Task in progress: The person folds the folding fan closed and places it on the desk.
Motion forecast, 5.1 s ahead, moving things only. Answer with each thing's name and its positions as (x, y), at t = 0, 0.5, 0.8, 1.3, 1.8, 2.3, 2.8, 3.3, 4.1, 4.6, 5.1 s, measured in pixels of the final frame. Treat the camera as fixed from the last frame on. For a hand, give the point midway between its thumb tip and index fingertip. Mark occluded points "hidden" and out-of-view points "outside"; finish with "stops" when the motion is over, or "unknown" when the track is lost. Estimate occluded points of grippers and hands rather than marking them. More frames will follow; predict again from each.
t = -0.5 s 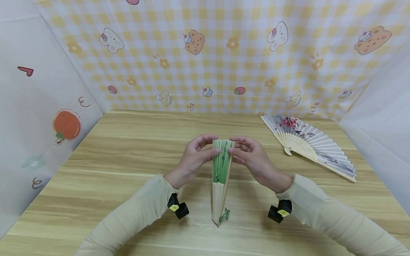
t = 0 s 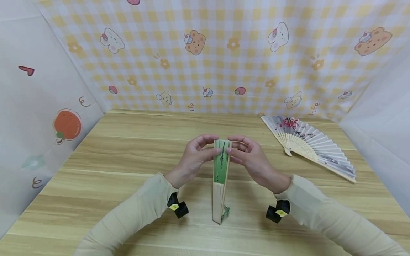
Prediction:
green folding fan with tassel: (220, 180) (220, 179) (216, 177) (204, 171) (193, 165) (191, 162) (192, 161) stops
left hand: (217, 145) (216, 143) (212, 141) (204, 134) (195, 131) (189, 131) (189, 135) (190, 137) (190, 139) (191, 138) (199, 136)
right hand: (226, 145) (225, 144) (221, 142) (209, 137) (199, 133) (195, 133) (196, 137) (198, 138) (197, 140) (199, 139) (209, 142)

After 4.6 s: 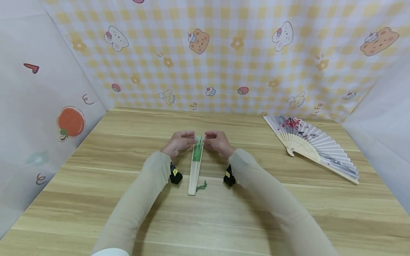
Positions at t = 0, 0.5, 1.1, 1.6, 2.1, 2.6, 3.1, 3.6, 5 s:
left hand: (193, 137) (201, 135) (218, 139) (237, 144) (265, 150) (282, 158) (291, 151) stops
right hand: (202, 138) (211, 141) (241, 151) (268, 155) (293, 159) (322, 165) (342, 171) (352, 173) (356, 175)

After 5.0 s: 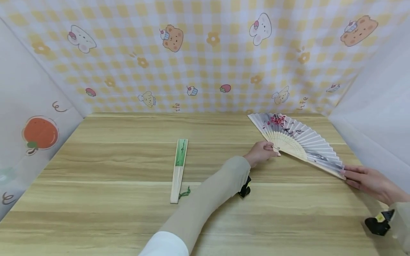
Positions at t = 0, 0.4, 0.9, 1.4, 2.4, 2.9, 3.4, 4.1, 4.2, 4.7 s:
white folding fan with red blossoms: (295, 139) (295, 139) (295, 142) (294, 142) (289, 145) (283, 147) (275, 148) (267, 149) (265, 149) (260, 151)
left hand: (276, 150) (275, 152) (275, 154) (275, 156) (270, 159) (265, 163) (258, 166) (252, 170) (251, 171) (247, 174)
right hand: (341, 171) (339, 171) (341, 173) (341, 174) (334, 176) (327, 176) (322, 174) (315, 172) (314, 172) (308, 171)

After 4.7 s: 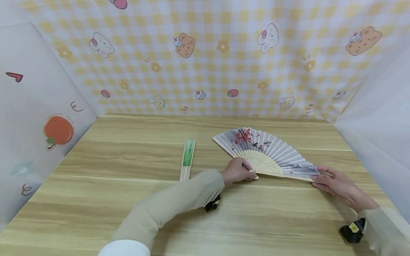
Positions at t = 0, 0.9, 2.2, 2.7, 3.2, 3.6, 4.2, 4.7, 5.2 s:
white folding fan with red blossoms: (265, 153) (260, 155) (259, 156) (258, 156) (258, 159) stops
left hand: (253, 176) (249, 178) (236, 171) (224, 149) (218, 141) stops

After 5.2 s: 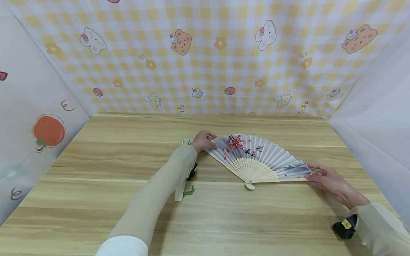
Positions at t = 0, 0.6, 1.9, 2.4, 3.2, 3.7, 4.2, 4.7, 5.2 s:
white folding fan with red blossoms: (256, 159) (255, 159) (254, 159) (254, 157) (255, 152) (254, 150) (250, 148) (246, 145) (241, 143)
left hand: (215, 142) (215, 142) (212, 143) (211, 142) (206, 142) (201, 144) (194, 144) (188, 146) (183, 146)
right hand: (306, 172) (307, 172) (310, 173) (310, 170) (314, 165) (314, 161) (312, 158) (307, 155) (303, 153)

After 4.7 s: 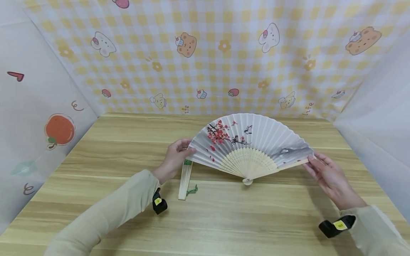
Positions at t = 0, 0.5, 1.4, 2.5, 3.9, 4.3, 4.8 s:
white folding fan with red blossoms: (249, 145) (244, 143) (239, 138) (235, 140) (233, 147) (234, 150) (235, 153)
left hand: (192, 146) (187, 146) (180, 140) (178, 140) (185, 137) (188, 137) (190, 137)
right hand: (310, 156) (306, 153) (301, 148) (292, 141) (283, 139) (281, 139) (279, 139)

